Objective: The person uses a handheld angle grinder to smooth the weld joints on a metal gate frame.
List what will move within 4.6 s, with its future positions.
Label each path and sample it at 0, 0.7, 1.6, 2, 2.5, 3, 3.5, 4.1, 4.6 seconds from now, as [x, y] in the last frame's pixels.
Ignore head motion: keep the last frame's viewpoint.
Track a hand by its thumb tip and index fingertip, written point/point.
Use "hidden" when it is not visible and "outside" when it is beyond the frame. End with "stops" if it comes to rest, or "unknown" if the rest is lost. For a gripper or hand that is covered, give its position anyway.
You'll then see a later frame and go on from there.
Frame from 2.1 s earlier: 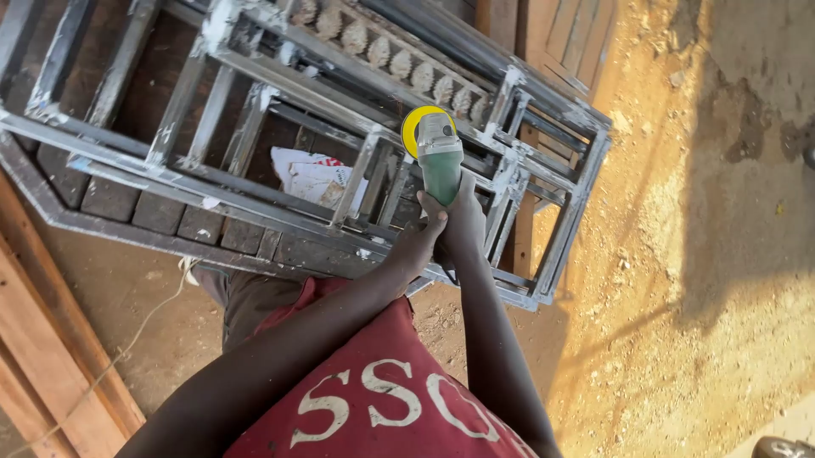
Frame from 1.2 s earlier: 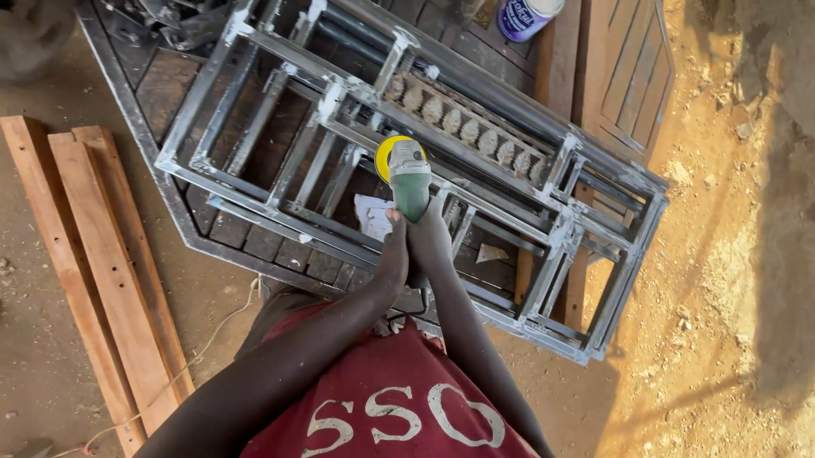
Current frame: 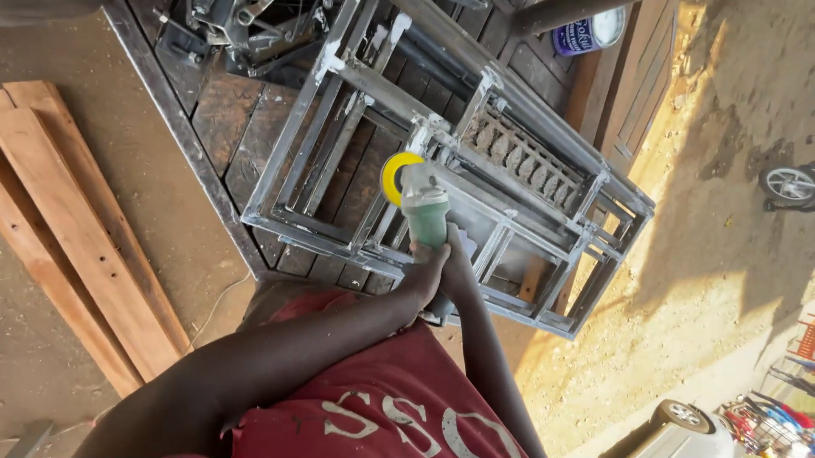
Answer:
green angle grinder with yellow disc: [425, 214] [431, 198] [439, 176] [444, 181] [367, 119] [359, 117] [376, 135] [376, 123] [377, 122]
left hand: [457, 243]/[424, 266] [463, 228]/[425, 250] [451, 208]/[417, 232] [473, 214]/[429, 234] [390, 148]/[366, 169] [373, 149]/[357, 171] [391, 151]/[385, 176] [392, 136]/[388, 153] [396, 145]/[387, 169]
right hand: [423, 247]/[433, 236] [427, 225]/[438, 220] [426, 190]/[438, 205] [423, 206]/[427, 204] [354, 164]/[375, 152] [357, 157]/[374, 157] [375, 175]/[390, 171] [351, 161]/[390, 149] [371, 165]/[401, 129]

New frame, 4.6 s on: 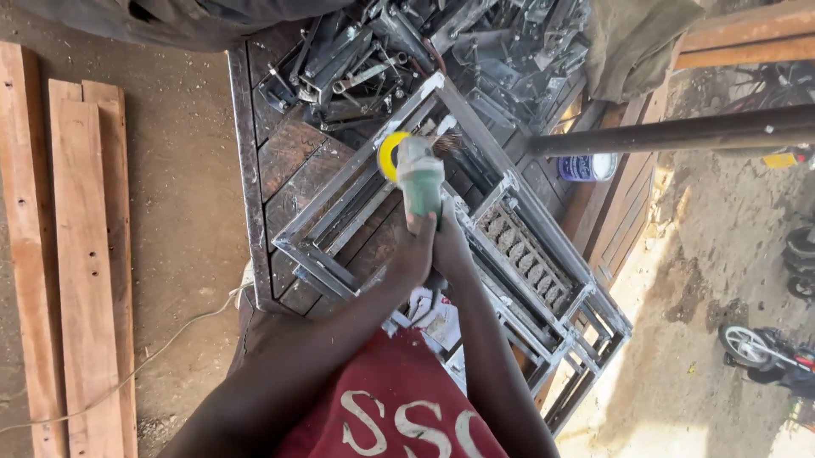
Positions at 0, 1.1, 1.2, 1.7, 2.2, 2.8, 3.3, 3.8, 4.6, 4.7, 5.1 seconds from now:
green angle grinder with yellow disc: [422, 186] [431, 119] [435, 120] [433, 126] [442, 127] [440, 119] [451, 117] [453, 120] [439, 125] [437, 121] [439, 118]
left hand: [438, 207]/[416, 227] [461, 137]/[413, 167] [465, 132]/[412, 158] [458, 149]/[402, 164] [467, 153]/[413, 161] [459, 149]/[414, 153] [474, 151]/[422, 151] [471, 147]/[420, 145] [480, 153]/[416, 144] [446, 148]/[397, 145] [461, 144]/[411, 144]
right hand: [409, 219]/[437, 197] [433, 154]/[442, 142] [430, 155]/[442, 138] [433, 151]/[440, 137] [434, 160]/[444, 144] [440, 156]/[452, 131] [445, 156]/[454, 133] [446, 153]/[454, 137] [428, 149]/[437, 145] [429, 148]/[442, 142] [431, 150]/[444, 137]

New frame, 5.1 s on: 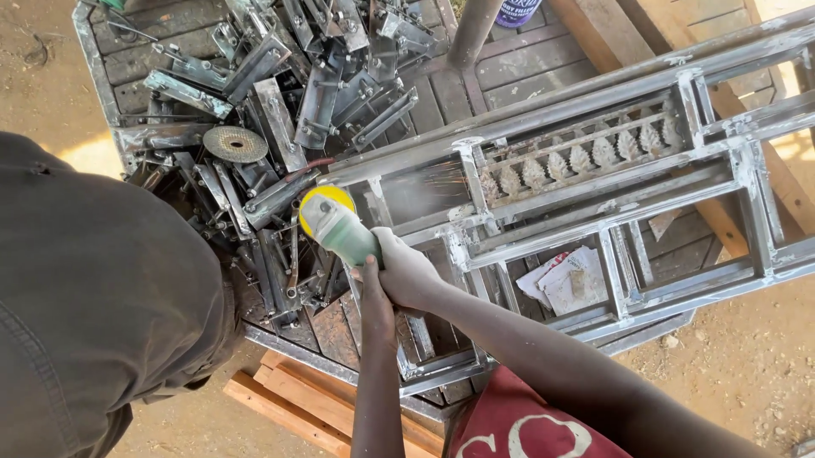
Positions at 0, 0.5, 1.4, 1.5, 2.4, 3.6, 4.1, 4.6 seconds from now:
green angle grinder with yellow disc: [348, 235] [364, 218] [395, 327] [391, 313] [390, 294] [416, 369] [522, 280] [540, 265]
left hand: [376, 241]/[367, 254] [390, 235]/[386, 245] [435, 324]/[437, 328] [421, 321]/[426, 317] [429, 290]/[429, 288] [445, 354]/[440, 348] [566, 311]/[544, 306] [582, 291]/[557, 297]
right hand: [369, 270]/[369, 235] [368, 255]/[383, 225] [414, 358]/[411, 329] [406, 330]/[408, 313] [421, 351]/[412, 333] [442, 403]/[440, 384] [535, 323]/[541, 314] [547, 301]/[556, 286]

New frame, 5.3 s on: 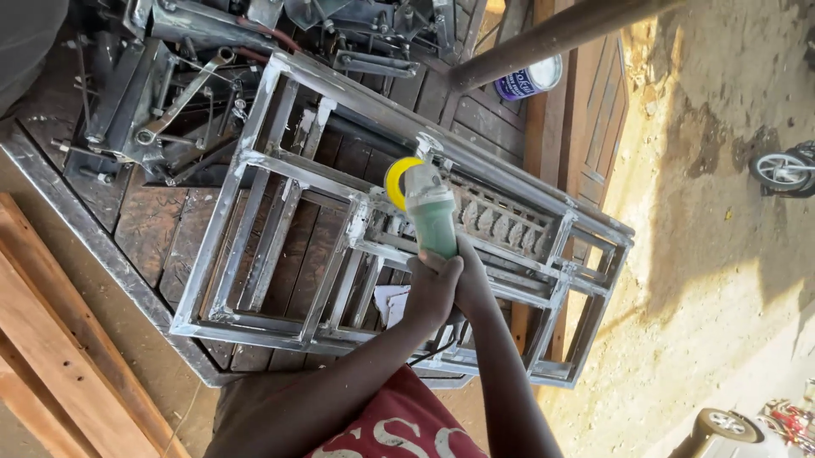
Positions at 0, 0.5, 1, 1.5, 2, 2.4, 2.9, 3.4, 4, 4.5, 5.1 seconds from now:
green angle grinder with yellow disc: [433, 219] [419, 208] [427, 208] [448, 209] [449, 207] [431, 210] [427, 200] [423, 209] [408, 248] [390, 266] [506, 312]
left hand: [458, 253]/[432, 259] [440, 245]/[419, 248] [462, 250]/[425, 259] [483, 254]/[430, 262] [471, 244]/[432, 258] [466, 244]/[423, 256] [456, 228]/[421, 243] [460, 238]/[425, 250] [445, 269]/[406, 278] [423, 285]/[391, 283] [514, 345]/[478, 335]
right hand: [415, 250]/[429, 242] [413, 234]/[427, 237] [411, 238]/[425, 244] [435, 228]/[434, 233] [427, 230]/[430, 231] [446, 226]/[432, 236] [448, 216]/[430, 226] [448, 216]/[429, 218] [428, 272]/[424, 255] [405, 307]/[409, 289] [489, 337]/[500, 340]

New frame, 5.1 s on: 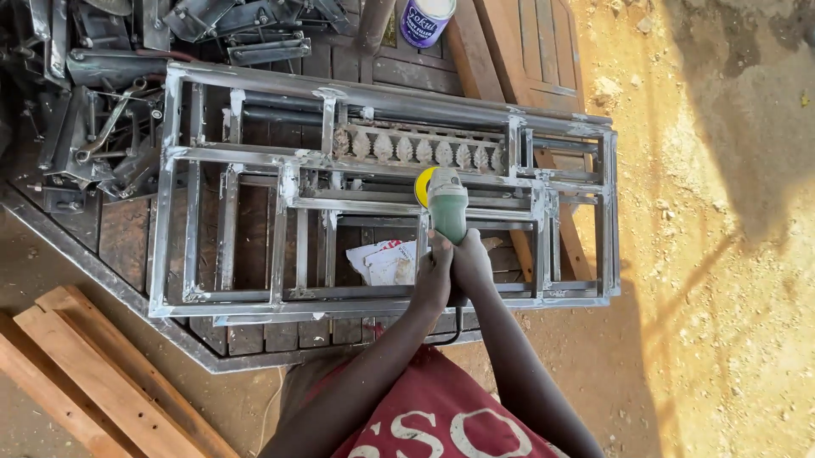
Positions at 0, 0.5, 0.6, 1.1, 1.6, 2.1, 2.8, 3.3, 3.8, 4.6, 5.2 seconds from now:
green angle grinder with yellow disc: [447, 211] [364, 209] [367, 212] [494, 215] [562, 220] [553, 210] [556, 210] [552, 219] [544, 219] [573, 223] [563, 234]
left hand: [456, 234]/[443, 253] [381, 249]/[398, 269] [386, 255]/[405, 273] [495, 252]/[477, 273] [560, 252]/[529, 271] [576, 241]/[528, 259] [559, 246]/[549, 271] [566, 255]/[545, 274] [550, 258]/[530, 279] [595, 255]/[546, 270] [581, 270]/[564, 290]
right hand: [430, 236]/[456, 245] [351, 240]/[366, 232] [357, 252]/[362, 249] [479, 229]/[473, 237] [550, 224]/[542, 238] [538, 220]/[523, 228] [552, 229]/[537, 234] [552, 239]/[532, 237] [541, 241]/[526, 240] [558, 236]/[543, 242] [563, 249]/[556, 257]

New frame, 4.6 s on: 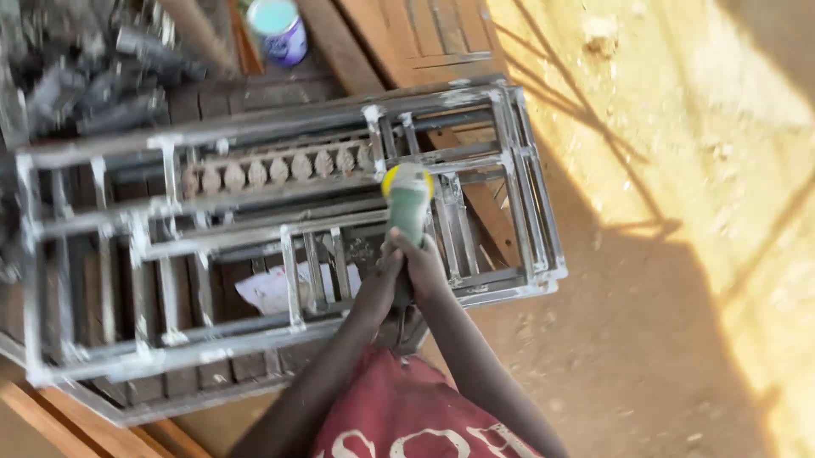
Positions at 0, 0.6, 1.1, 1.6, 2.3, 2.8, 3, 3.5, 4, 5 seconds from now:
green angle grinder with yellow disc: [407, 211] [405, 225] [411, 216] [427, 235] [435, 250] [433, 209] [469, 194] [503, 199] [498, 208] [493, 193]
left hand: [413, 246]/[402, 270] [421, 264]/[437, 287] [424, 259]/[440, 275] [448, 281]/[461, 293] [460, 291]/[459, 311] [446, 254]/[453, 278] [455, 276]/[458, 298] [439, 329]/[431, 339] [419, 306]/[417, 314] [368, 289]/[367, 298]
right hand: [385, 230]/[394, 238] [397, 244]/[410, 252] [417, 236]/[414, 253] [429, 260]/[420, 277] [430, 276]/[434, 274] [411, 230]/[425, 238] [449, 202]/[455, 213] [480, 213]/[491, 221] [474, 224]/[484, 230] [468, 204]/[486, 212]

